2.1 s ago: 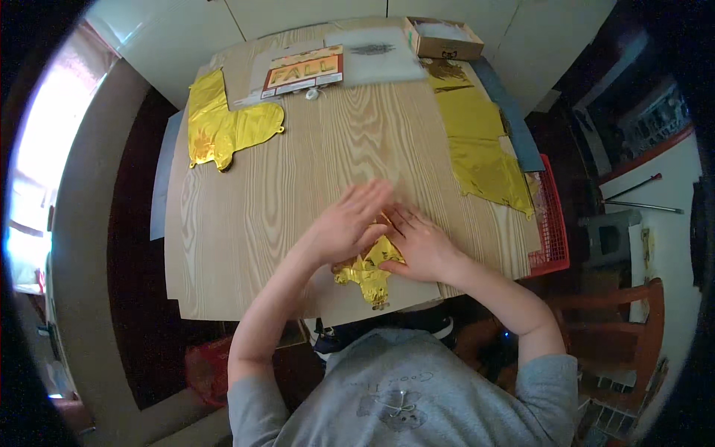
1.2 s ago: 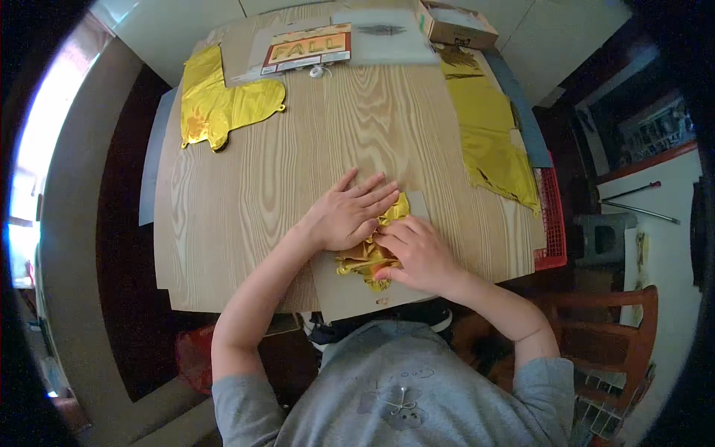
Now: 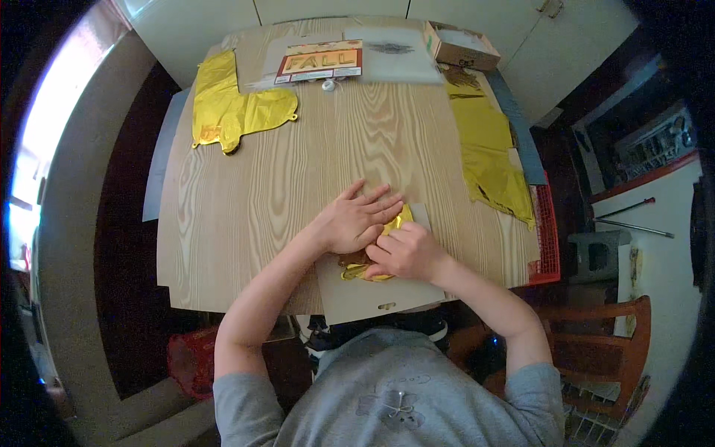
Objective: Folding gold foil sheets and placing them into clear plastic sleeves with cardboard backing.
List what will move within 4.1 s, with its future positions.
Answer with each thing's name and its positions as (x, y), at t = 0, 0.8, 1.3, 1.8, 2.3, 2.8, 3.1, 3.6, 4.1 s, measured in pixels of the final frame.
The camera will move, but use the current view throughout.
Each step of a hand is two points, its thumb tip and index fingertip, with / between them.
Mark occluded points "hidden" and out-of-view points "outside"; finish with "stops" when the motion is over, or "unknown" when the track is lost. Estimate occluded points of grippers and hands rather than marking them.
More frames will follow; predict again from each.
folded gold foil balloon: (364, 255) (365, 258) (375, 244) (385, 243) (387, 241) (386, 242) (388, 242) (384, 235) (370, 236)
left hand: (380, 230)/(399, 202) (378, 230)/(398, 203) (383, 233)/(401, 203) (388, 237)/(405, 209) (388, 250)/(408, 233) (386, 251)/(408, 232) (381, 254)/(401, 229) (362, 267)/(383, 241) (343, 298)/(359, 264)
right hand: (368, 273)/(383, 253) (373, 257)/(379, 251) (377, 267)/(380, 265) (373, 321)/(375, 268) (373, 318)/(373, 266) (375, 317)/(375, 271) stops

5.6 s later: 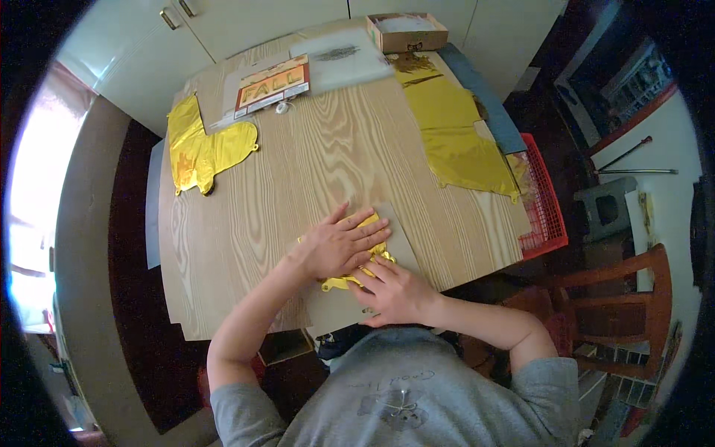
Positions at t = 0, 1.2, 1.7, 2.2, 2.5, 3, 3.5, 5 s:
folded gold foil balloon: (352, 248) (357, 252) (354, 263) (353, 287) (356, 295) (310, 285) (240, 296) (346, 260)
cardboard backing card printed FALL: (355, 275) (514, 242) (517, 209) (434, 206) (422, 209) (380, 237) (382, 283) (356, 260)
left hand: (369, 257)/(387, 230) (378, 284)/(379, 234) (380, 321)/(380, 264) (351, 316)/(362, 290) (353, 324)/(363, 300) (285, 300)/(303, 284) (219, 318)/(230, 297) (326, 281)/(330, 267)
right hand: (364, 323)/(357, 285) (564, 272)/(563, 264) (567, 225)/(563, 214) (471, 182)/(472, 161) (457, 187)/(452, 168) (414, 221)/(410, 197) (425, 256)/(418, 259) (367, 286)/(355, 232)

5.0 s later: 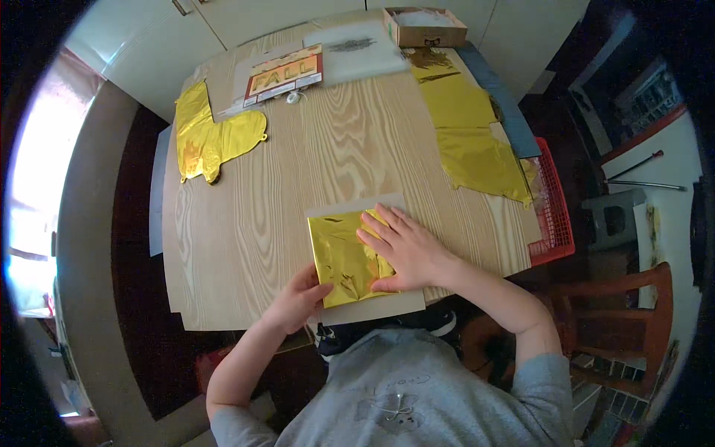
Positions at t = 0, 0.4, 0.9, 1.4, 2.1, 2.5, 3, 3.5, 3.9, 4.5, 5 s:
folded gold foil balloon: (352, 257) (355, 254) (356, 256) (356, 257) (340, 299) (334, 303) (312, 307) (317, 308) (317, 308) (319, 312) (323, 304)
cardboard backing card printed FALL: (363, 259) (363, 259) (363, 259) (363, 259) (346, 298) (343, 301) (321, 306) (324, 305) (324, 304) (327, 308) (334, 301)
clear plastic sleeve with warning text: hidden hidden hidden hidden hidden hidden (357, 50) (354, 51) (357, 50) (351, 52) (391, 166)
left hand: (331, 278)/(336, 263) (345, 281)/(339, 240) (354, 298)/(342, 225) (330, 309)/(346, 228) (326, 338)/(333, 335) (321, 327)/(328, 323) (299, 335)/(306, 329) (298, 337)/(305, 332) (306, 335)/(312, 329) stops
right hand: (372, 285)/(363, 229) (375, 288)/(361, 231) (379, 291)/(362, 232) (391, 296)/(364, 231) (397, 324)/(336, 276) (380, 321)/(328, 272) (362, 82)/(358, 65) (365, 75)/(368, 75) (364, 70)/(365, 64) (377, 76)/(381, 75) (378, 224)/(379, 211)

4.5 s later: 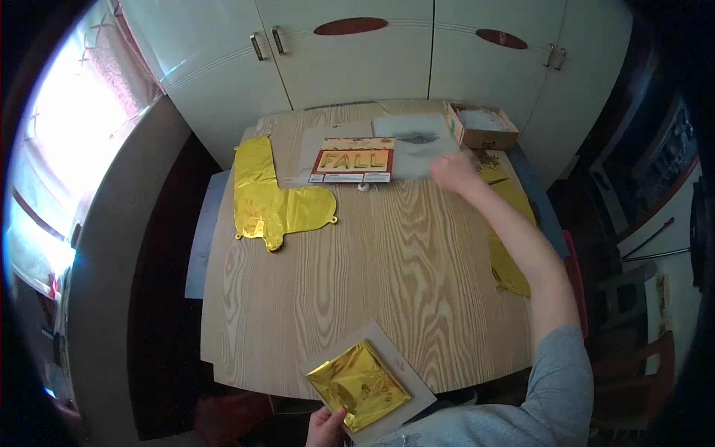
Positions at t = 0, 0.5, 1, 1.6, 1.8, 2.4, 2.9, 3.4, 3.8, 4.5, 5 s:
folded gold foil balloon: (359, 387) (367, 382) (380, 379) (377, 381) (384, 386) (377, 374) (379, 372) (390, 373) (385, 376) (379, 379) (381, 373)
cardboard backing card printed FALL: (366, 384) (378, 380) (390, 378) (387, 379) (392, 385) (387, 375) (389, 370) (397, 370) (393, 373) stops
clear plastic sleeve with warning text: (418, 144) (452, 270) (454, 282) (448, 293) (457, 290) (456, 304) (457, 311) (449, 315) (438, 316) (410, 344) (397, 350)
left hand: (341, 407)/(347, 403) (347, 408)/(354, 401) (361, 403)/(369, 399) (358, 403)/(366, 399) (362, 409)/(369, 405) (359, 399)/(366, 396) (365, 397)/(372, 395) (376, 400)/(385, 398) (377, 402)/(386, 399) (376, 408)/(381, 402) (374, 410)/(377, 412)
right hand: (439, 173)/(441, 172) (431, 318)/(433, 306) (434, 323)/(435, 311) (433, 330)/(433, 320) (432, 322)/(434, 318) (436, 342)/(437, 336) (434, 346)/(438, 342) (427, 357)/(432, 351) (427, 358)/(427, 355) (401, 387)/(402, 386) (394, 390)/(394, 389)

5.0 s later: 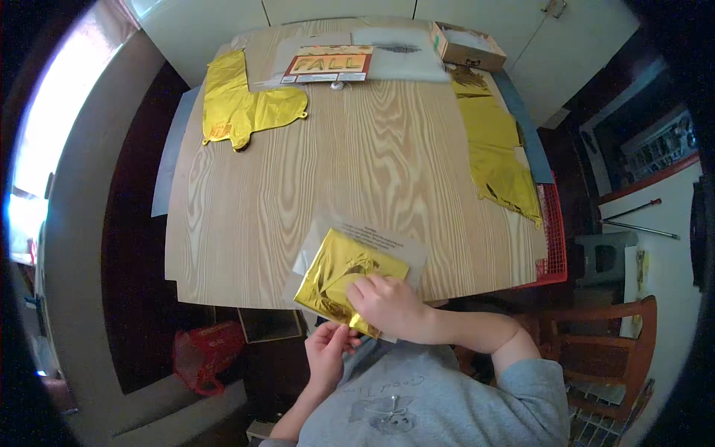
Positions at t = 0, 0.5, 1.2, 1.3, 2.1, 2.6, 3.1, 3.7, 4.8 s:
folded gold foil balloon: (350, 280) (356, 275) (361, 260) (362, 260) (363, 257) (366, 248) (384, 210) (393, 192) (387, 204)
cardboard backing card printed FALL: (359, 276) (361, 269) (366, 253) (366, 253) (366, 251) (368, 242) (384, 213) (392, 197) (389, 205)
clear plastic sleeve with warning text: (366, 246) (363, 254) (365, 251) (365, 251) (366, 250) (368, 241) (384, 209) (393, 191) (390, 201)
left hand: (343, 325)/(347, 328) (350, 324)/(356, 324) (349, 319)/(362, 315) (350, 318)/(362, 315) (351, 324)/(357, 302) (355, 311)/(362, 286) (304, 140)/(307, 137) (334, 98)/(332, 100) (401, 285)/(382, 239)
right hand: (365, 299)/(364, 297) (365, 316)/(364, 308) (364, 314)/(353, 294) (366, 310)/(358, 290) (384, 307)/(373, 291) (388, 298)/(389, 290) (419, 247)/(415, 238) (428, 227)/(422, 215) (410, 254)/(406, 243)

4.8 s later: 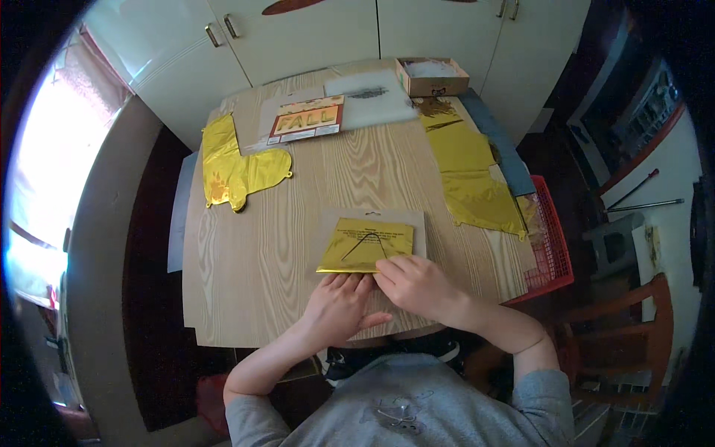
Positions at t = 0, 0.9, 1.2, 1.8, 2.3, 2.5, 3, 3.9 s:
folded gold foil balloon: (368, 246) (377, 252) (377, 252) (377, 252) (376, 250) (377, 251) (375, 254) (374, 262)
thin clear plastic straw: hidden hidden (259, 145) (248, 148) (295, 249) (329, 310) (340, 297) (339, 280)
left hand: (388, 316)/(367, 277) (269, 182)/(271, 179) (256, 149)/(257, 148) (239, 148)/(238, 149) (289, 293)/(285, 288) (328, 338)/(320, 334) (338, 316)/(328, 323) (340, 310)/(338, 296)
right hand: (393, 287)/(388, 278) (385, 323)/(376, 292) (387, 326)/(379, 297) (388, 324)/(378, 295) (368, 305)/(356, 280) (365, 294)/(355, 275) (363, 290)/(362, 283) (367, 300)/(361, 291)

